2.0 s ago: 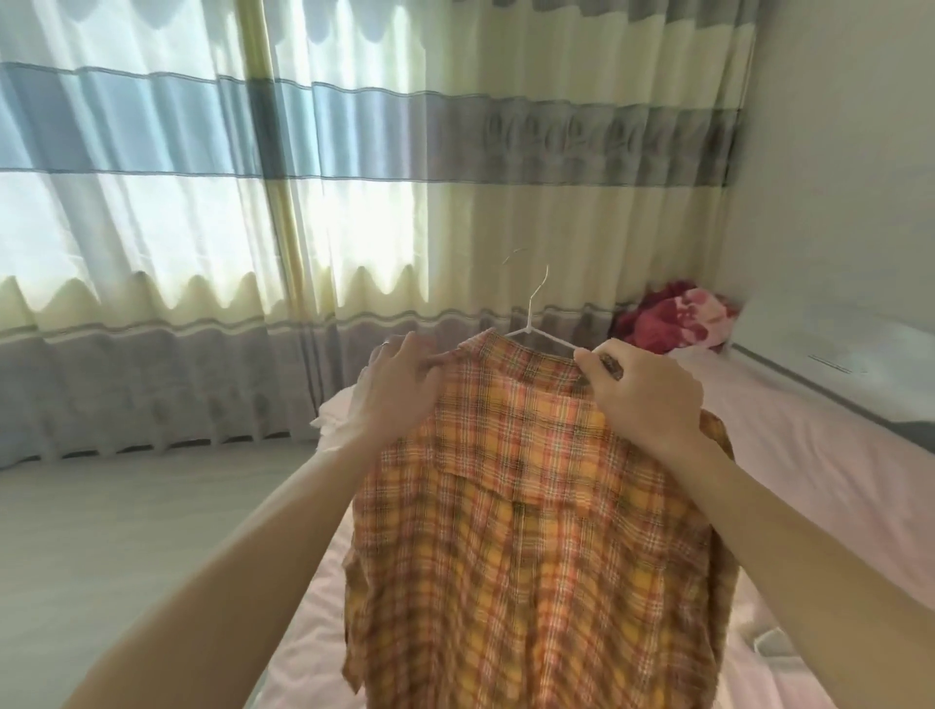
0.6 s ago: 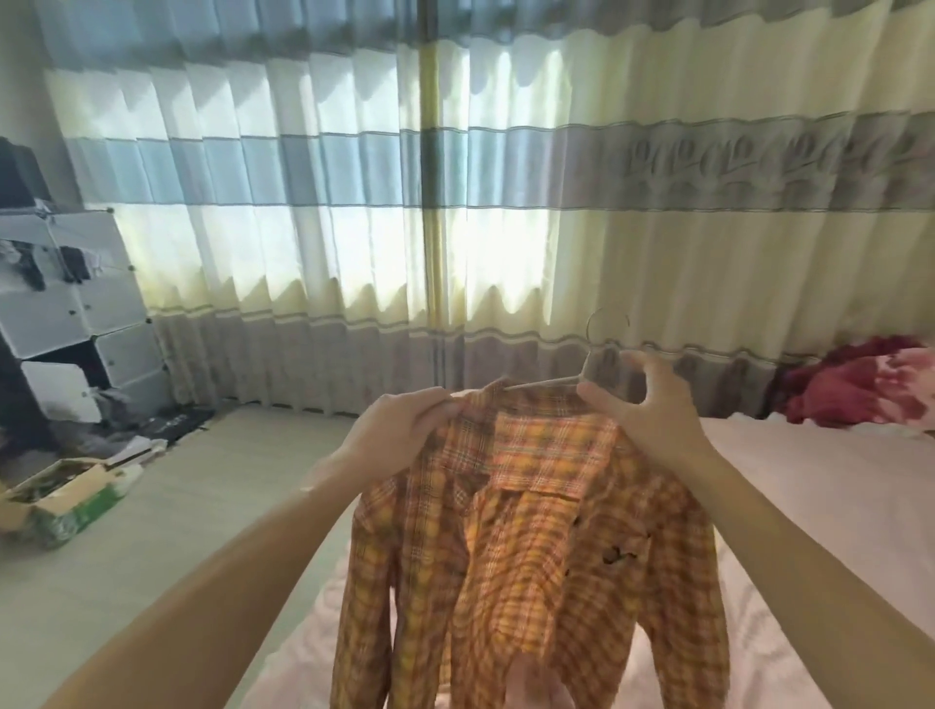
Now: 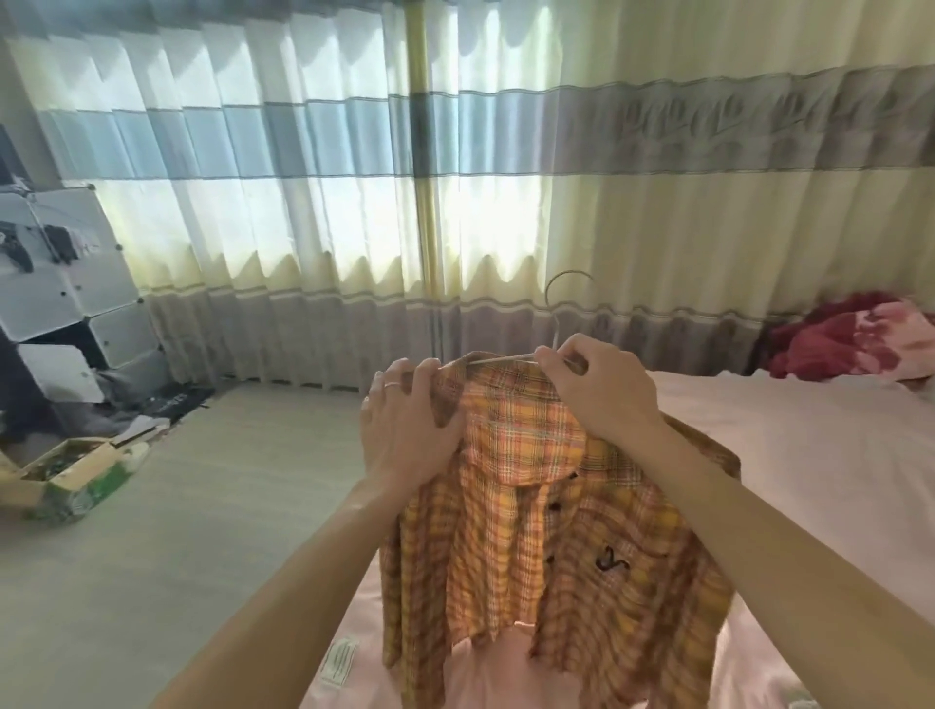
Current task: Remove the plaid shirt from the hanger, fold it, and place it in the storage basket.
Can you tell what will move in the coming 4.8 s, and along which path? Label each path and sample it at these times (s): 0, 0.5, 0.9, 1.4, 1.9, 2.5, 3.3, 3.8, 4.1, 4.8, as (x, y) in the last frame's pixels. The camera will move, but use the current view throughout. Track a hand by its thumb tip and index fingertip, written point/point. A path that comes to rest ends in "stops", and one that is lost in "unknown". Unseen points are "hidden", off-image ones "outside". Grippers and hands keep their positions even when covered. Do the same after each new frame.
orange plaid shirt: (533, 548) (613, 563) (627, 570) (616, 549) (618, 592) (591, 653) (557, 665) (557, 665) (557, 665) (567, 684)
white wire hanger: (544, 361) (656, 347) (743, 334) (721, 293) (764, 334) (766, 541) outside outside outside outside
left hand: (466, 404)/(434, 365) (491, 382)/(502, 373) (520, 349)/(536, 336) (725, 452)/(690, 400) (702, 530)/(677, 494) (612, 529)/(608, 509) (732, 694)/(718, 651) outside/(747, 680) outside/(744, 687) (574, 552)/(542, 540)
right hand: (540, 344)/(554, 372) (670, 313)/(679, 358) (753, 290)/(758, 336) (768, 286)/(771, 305) (812, 326)/(827, 331) (779, 511)/(780, 513) (916, 702)/outside (922, 695)/outside outside/(905, 698) (607, 578)/(620, 617)

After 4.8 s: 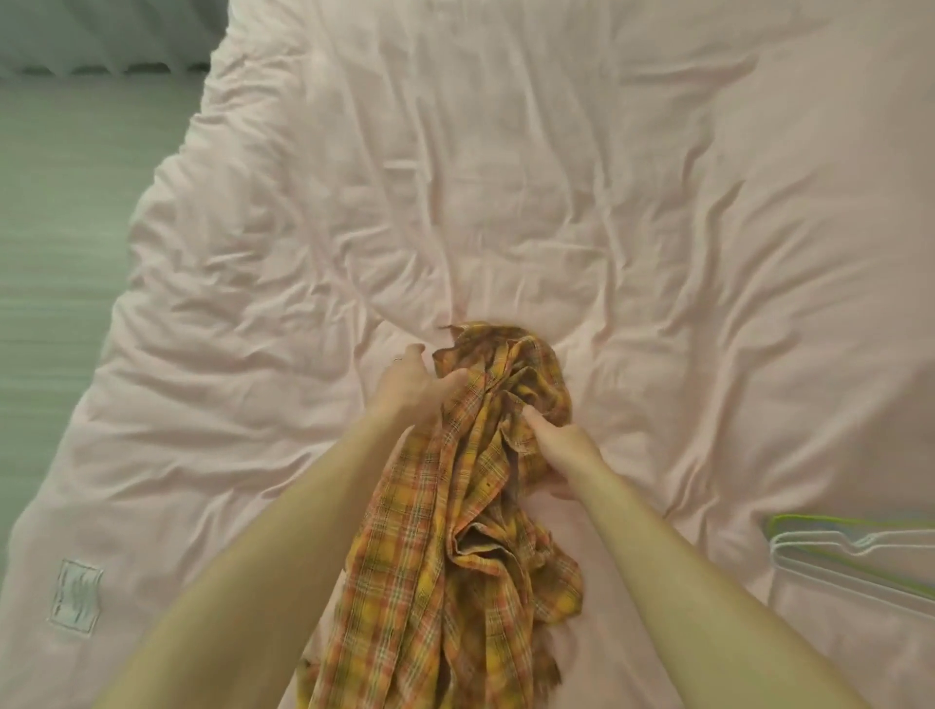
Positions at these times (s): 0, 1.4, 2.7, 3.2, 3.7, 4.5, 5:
orange plaid shirt: (456, 541) hidden (345, 500) (433, 357) (453, 342) (445, 359) (436, 426)

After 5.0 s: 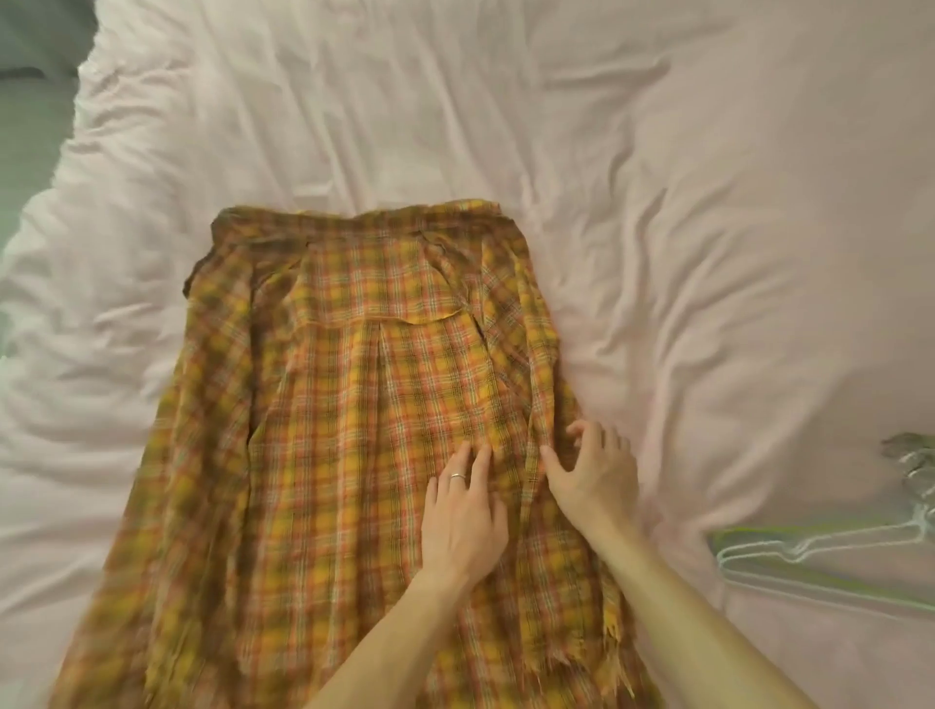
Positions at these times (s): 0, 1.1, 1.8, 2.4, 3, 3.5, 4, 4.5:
orange plaid shirt: (373, 490) (399, 521) (358, 537) (363, 532) (374, 533) (377, 545) (370, 563) (358, 435)
left hand: (497, 486)/(484, 438) (577, 633)/(582, 651) outside outside outside outside (410, 512)/(388, 473) (445, 359)/(409, 327)
right hand: (543, 444)/(571, 431) (562, 556)/(570, 557) (445, 670)/(448, 629) (593, 674)/(596, 634) (631, 708)/(632, 686) outside/(620, 684) (496, 472)/(497, 433) (460, 288)/(468, 303)

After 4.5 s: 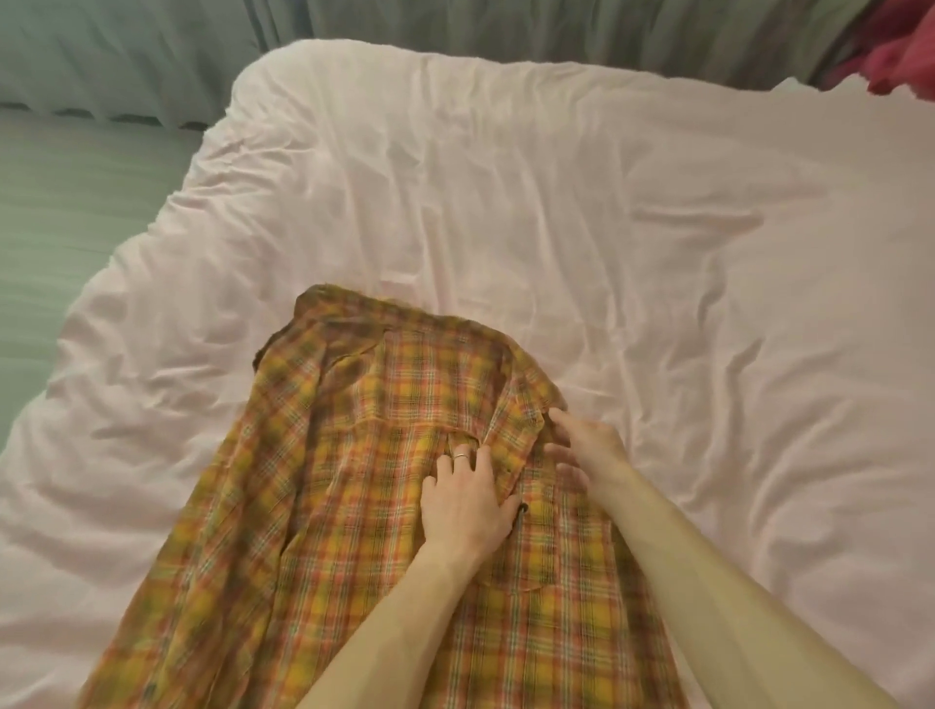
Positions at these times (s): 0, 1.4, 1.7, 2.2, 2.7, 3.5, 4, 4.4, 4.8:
orange plaid shirt: (409, 563) (415, 532) (409, 545) (409, 574) (421, 583) (418, 607) (418, 607) (390, 637) (369, 626)
left hand: (520, 487)/(483, 440) (433, 366)/(428, 371) (427, 380)/(414, 381) (426, 441)/(398, 413) (442, 447)/(423, 457) (497, 535)/(486, 482) (337, 573)/(331, 510) (151, 671)/(160, 643) (70, 629)/(60, 675)
right hand: (548, 411)/(550, 424) (515, 345)/(511, 345) (500, 356)/(514, 358) (571, 501)/(584, 529) (617, 454)/(642, 454) (528, 514)/(535, 457) (472, 537)/(489, 492) (132, 595)/(181, 560) (253, 529)/(270, 529)

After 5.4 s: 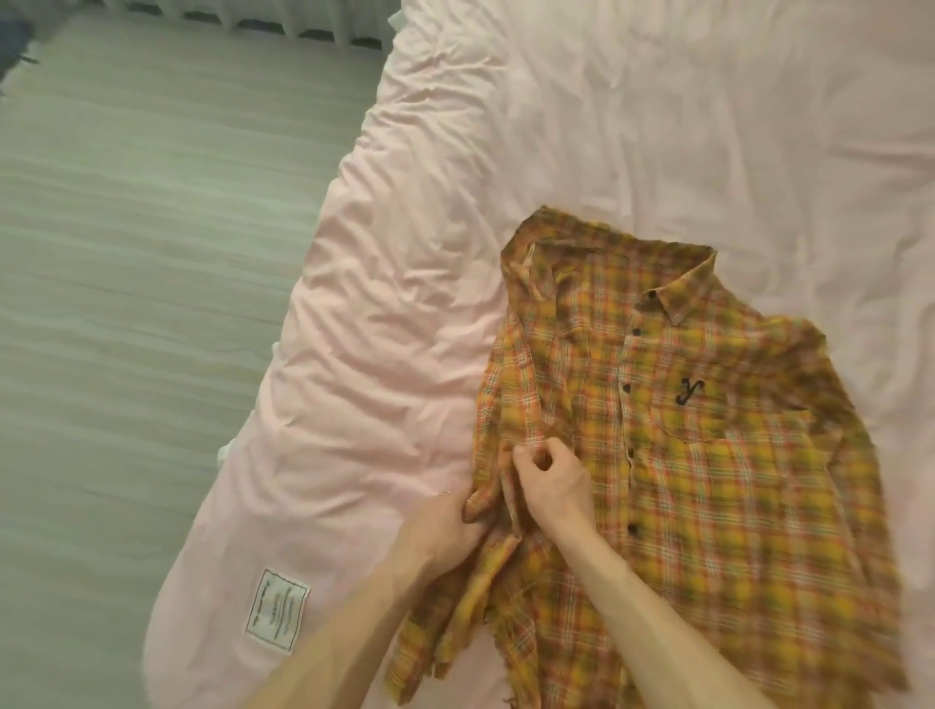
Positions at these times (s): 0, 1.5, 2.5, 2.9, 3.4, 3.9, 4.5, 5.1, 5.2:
orange plaid shirt: (650, 482) (643, 438) (636, 431) (648, 463) (653, 499) (659, 532) (640, 497) (624, 493) (625, 490)
left hand: (503, 513)/(491, 498) (481, 289)/(475, 302) (498, 262)/(488, 273) (528, 382)/(526, 346) (529, 620)/(517, 560) outside (460, 676)/(477, 636) (409, 699)/(419, 679) outside/(419, 677)
right hand: (523, 436)/(534, 469) (637, 358)/(638, 371) (650, 283)/(637, 297) (655, 387)/(664, 398) (622, 579)/(621, 596) outside (650, 697)/(590, 688) outside outside

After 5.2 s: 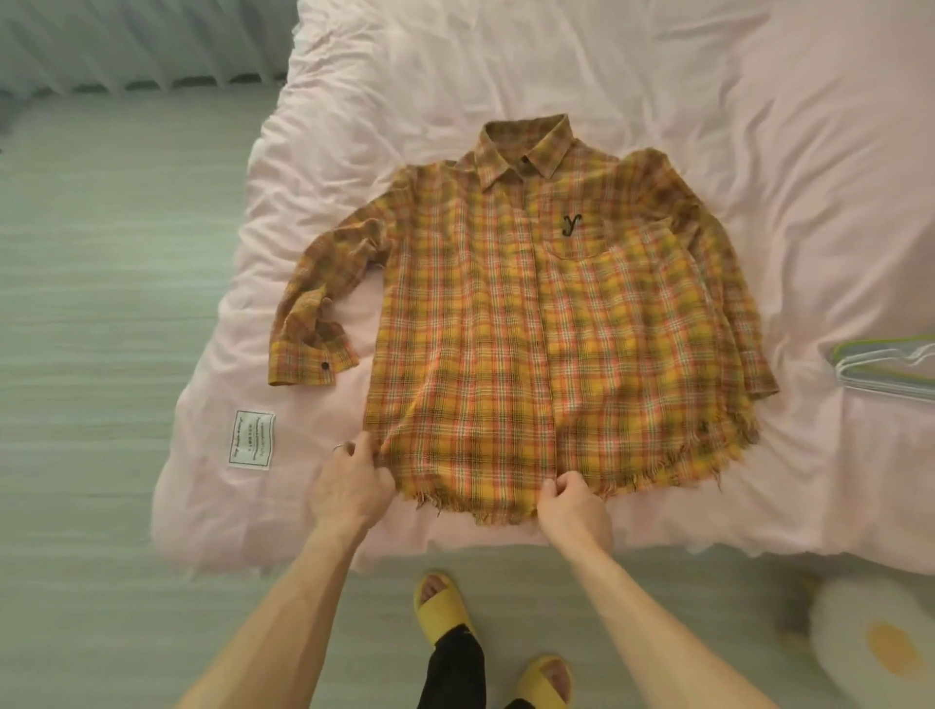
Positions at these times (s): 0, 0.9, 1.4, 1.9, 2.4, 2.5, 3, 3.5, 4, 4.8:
orange plaid shirt: (544, 322) (549, 330) (549, 330) (549, 330) (549, 330) (549, 330) (533, 314) (537, 328) (537, 328) (528, 287)
left hand: (374, 467)/(374, 452) (468, 439)/(459, 395) (355, 355)/(344, 342) (394, 202)/(379, 184) (471, 148)/(487, 117) (483, 146)/(499, 128) (484, 128)/(483, 130) (510, 155)/(506, 119) (473, 243)/(469, 218) (229, 291)/(215, 292)
right hand: (557, 476)/(556, 494) (488, 452)/(496, 399) (502, 349)/(511, 338) (492, 210)/(508, 208) (557, 148)/(542, 125) (566, 144)/(545, 126) (554, 128)/(555, 131) (530, 149)/(541, 118) (507, 203)/(507, 174) (343, 260)/(338, 251)

